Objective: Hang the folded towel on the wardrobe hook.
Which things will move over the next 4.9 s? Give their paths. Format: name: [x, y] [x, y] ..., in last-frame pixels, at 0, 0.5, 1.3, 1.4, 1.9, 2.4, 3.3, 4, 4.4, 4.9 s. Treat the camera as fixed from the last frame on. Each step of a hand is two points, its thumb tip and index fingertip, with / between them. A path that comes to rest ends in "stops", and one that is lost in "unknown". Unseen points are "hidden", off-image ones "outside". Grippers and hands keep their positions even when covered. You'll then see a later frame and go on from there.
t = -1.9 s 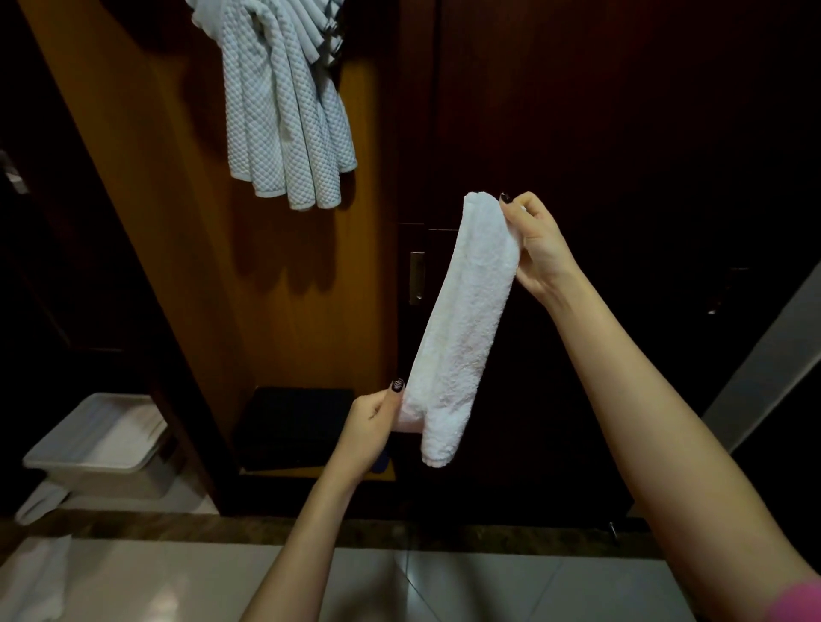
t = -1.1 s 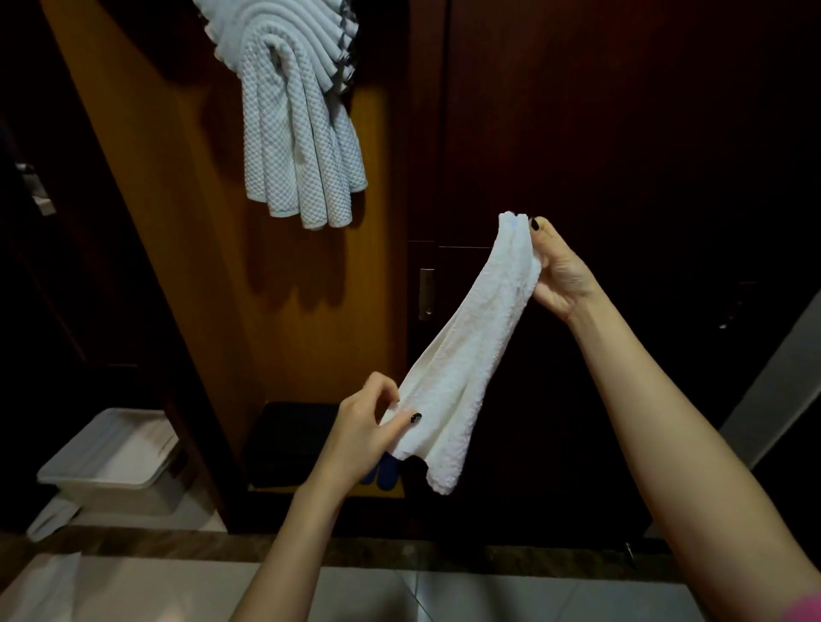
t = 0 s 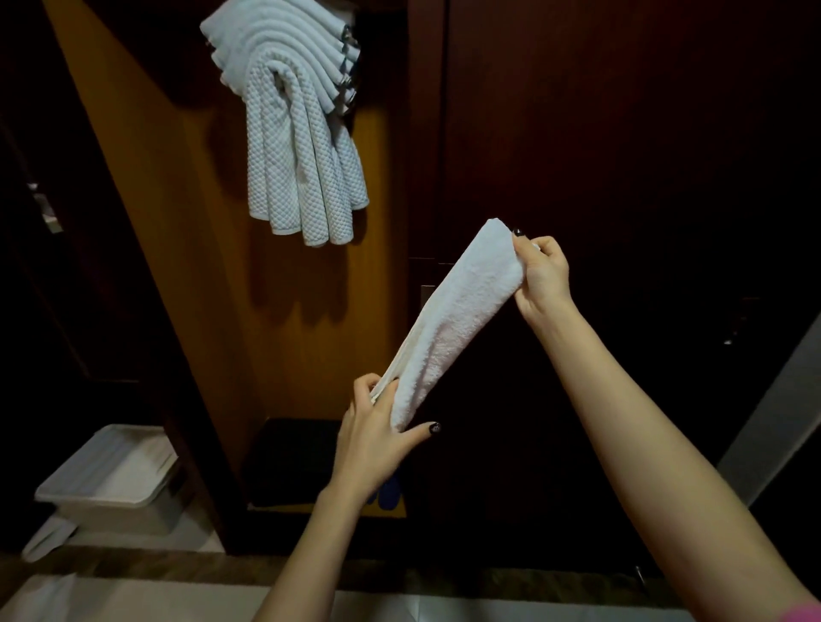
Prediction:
white hand towel: [449, 318] [451, 325] [331, 226] [310, 200] [238, 56] outside outside outside outside hidden
left hand: [431, 419]/[411, 385] [384, 379]/[387, 371] [269, 247]/[272, 235] [252, 223]/[254, 210] [173, 55]/[177, 41] outside outside outside/[243, 4] [204, 28]/[202, 0] [81, 339]/[76, 320]
right hand: [508, 239]/[529, 253] [527, 247]/[546, 263] [416, 204]/[410, 191] [395, 184]/[390, 169] [332, 68]/[320, 47] outside outside outside [236, 16]/outside [138, 313]/[140, 292]

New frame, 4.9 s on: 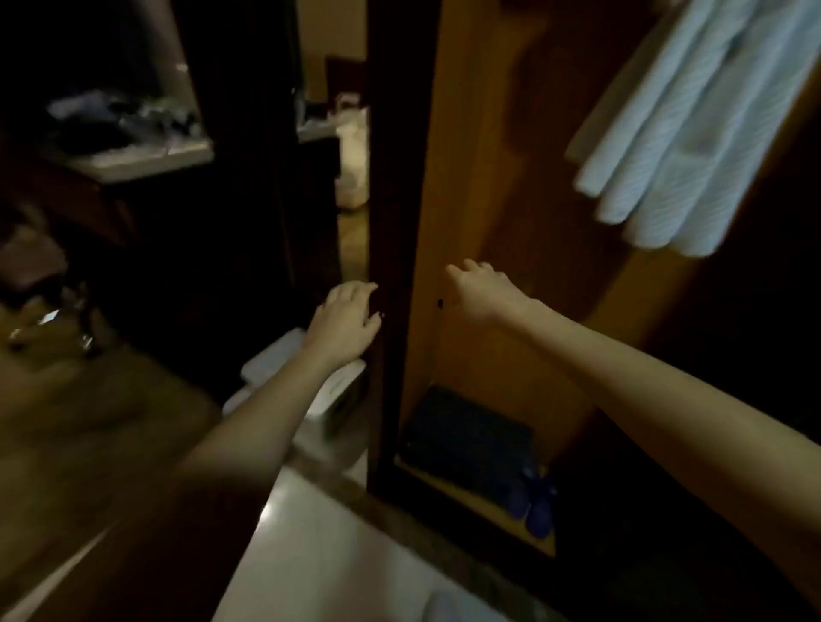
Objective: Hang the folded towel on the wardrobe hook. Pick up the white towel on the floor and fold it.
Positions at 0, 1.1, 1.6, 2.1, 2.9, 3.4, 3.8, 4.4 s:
white hand towel with red flower: hidden outside outside outside [73, 513] [127, 411] [202, 396] [387, 429]
left hand: [377, 310]/[372, 281] outside outside outside [38, 530]/[32, 535] [93, 409]/[85, 418] [209, 364]/[187, 370] [402, 354]/[392, 372]
right hand: [447, 301]/[447, 268] [121, 547]/[119, 529] [144, 585]/[144, 571] [129, 608]/[130, 607] [100, 493]/[106, 498] [181, 383]/[176, 385] [273, 387]/[249, 366] [402, 419]/[420, 433]

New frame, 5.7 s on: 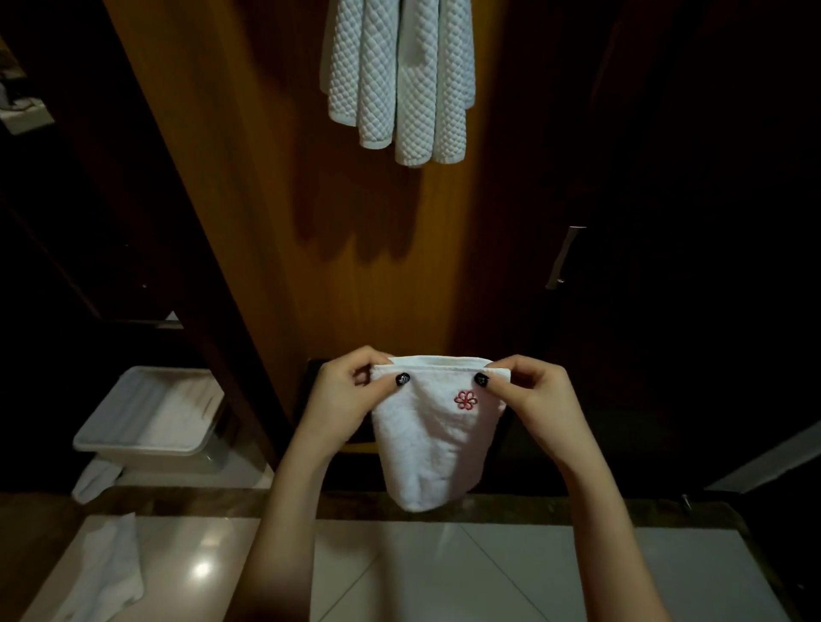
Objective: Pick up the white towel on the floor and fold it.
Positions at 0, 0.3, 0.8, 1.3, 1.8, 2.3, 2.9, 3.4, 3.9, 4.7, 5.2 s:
white hand towel with red flower: [436, 430] [436, 425] [407, 413] [452, 418] [424, 436] [429, 438] [425, 446] [434, 428] [426, 310] [446, 340] [412, 306]
left hand: [401, 378]/[400, 375] [402, 368]/[395, 368] [356, 357]/[344, 353] [410, 374]/[422, 348] [406, 373]/[410, 382] [406, 377]/[387, 388] [401, 383]/[379, 382] [420, 376]/[434, 352] [404, 256]/[414, 227] [434, 258]/[433, 214] [393, 231]/[366, 192]
right hand: [479, 375]/[477, 379] [480, 364]/[482, 368] [445, 350]/[449, 337] [433, 362]/[438, 346] [444, 379]/[447, 376] [435, 374]/[426, 368] [423, 377]/[427, 376] [443, 341]/[449, 345] [447, 325]/[449, 318] [458, 296]/[470, 331] [433, 348]/[444, 321]

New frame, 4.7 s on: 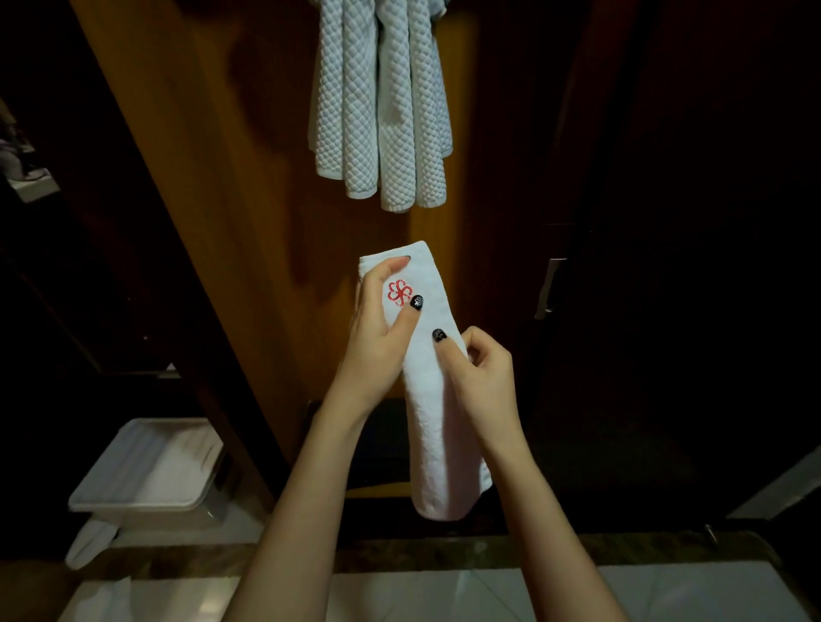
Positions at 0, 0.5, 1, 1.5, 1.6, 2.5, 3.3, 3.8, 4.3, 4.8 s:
white hand towel with red flower: [430, 378] [396, 346] [390, 335] [411, 351] [412, 353] [409, 368] [394, 362] [401, 367] [401, 353] [398, 334]
left hand: [413, 300]/[408, 261] [374, 277]/[348, 242] [351, 259]/[323, 232] [362, 277]/[343, 252] [362, 276]/[344, 254] [354, 257]/[362, 245] [338, 252]/[337, 255] [340, 237]/[353, 241] [364, 238]/[361, 210] [339, 248]/[316, 220]
right hand: [438, 334]/[453, 367] [419, 386]/[427, 359] [426, 418]/[443, 406] [472, 402]/[482, 431] [478, 403]/[486, 432] [459, 437]/[459, 460] [447, 417]/[445, 417] [445, 427]/[425, 420] [439, 434]/[417, 438] [473, 391]/[484, 433]

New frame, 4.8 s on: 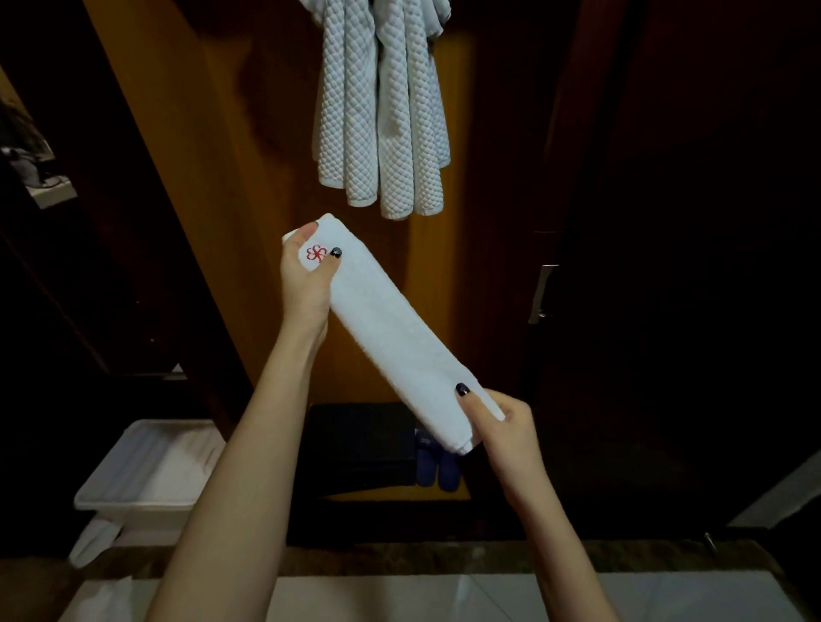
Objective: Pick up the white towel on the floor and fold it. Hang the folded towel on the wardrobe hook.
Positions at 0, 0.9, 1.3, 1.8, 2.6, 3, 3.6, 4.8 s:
white hand towel with red flower: [391, 333] [397, 119] outside outside outside outside outside hidden
left hand: [337, 252]/[316, 226] [294, 105]/[294, 66] outside outside outside outside outside outside
right hand: [459, 387]/[471, 427] [504, 139]/[491, 120] outside outside outside outside outside outside

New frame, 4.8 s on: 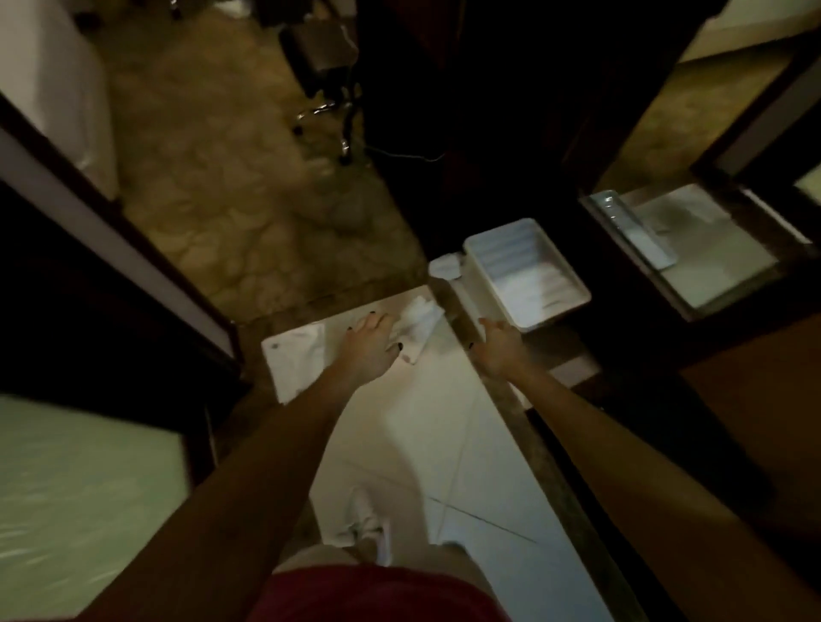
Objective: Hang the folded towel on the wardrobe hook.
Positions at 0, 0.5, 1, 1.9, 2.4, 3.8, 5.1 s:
white hand towel with red flower and tag: [295, 358] [295, 358] [295, 358] [285, 339] [261, 244] [329, 132] outside
left hand: [398, 342]/[394, 314] [282, 322]/[272, 312] [269, 322]/[261, 321] [265, 335]/[264, 335] [222, 256]/[223, 261] [364, 72]/[371, 69] outside
right hand: [470, 345]/[479, 326] [328, 302]/[335, 292] [311, 307]/[315, 301] [310, 322]/[311, 321] [291, 224]/[288, 224] [373, 91]/[367, 89] outside

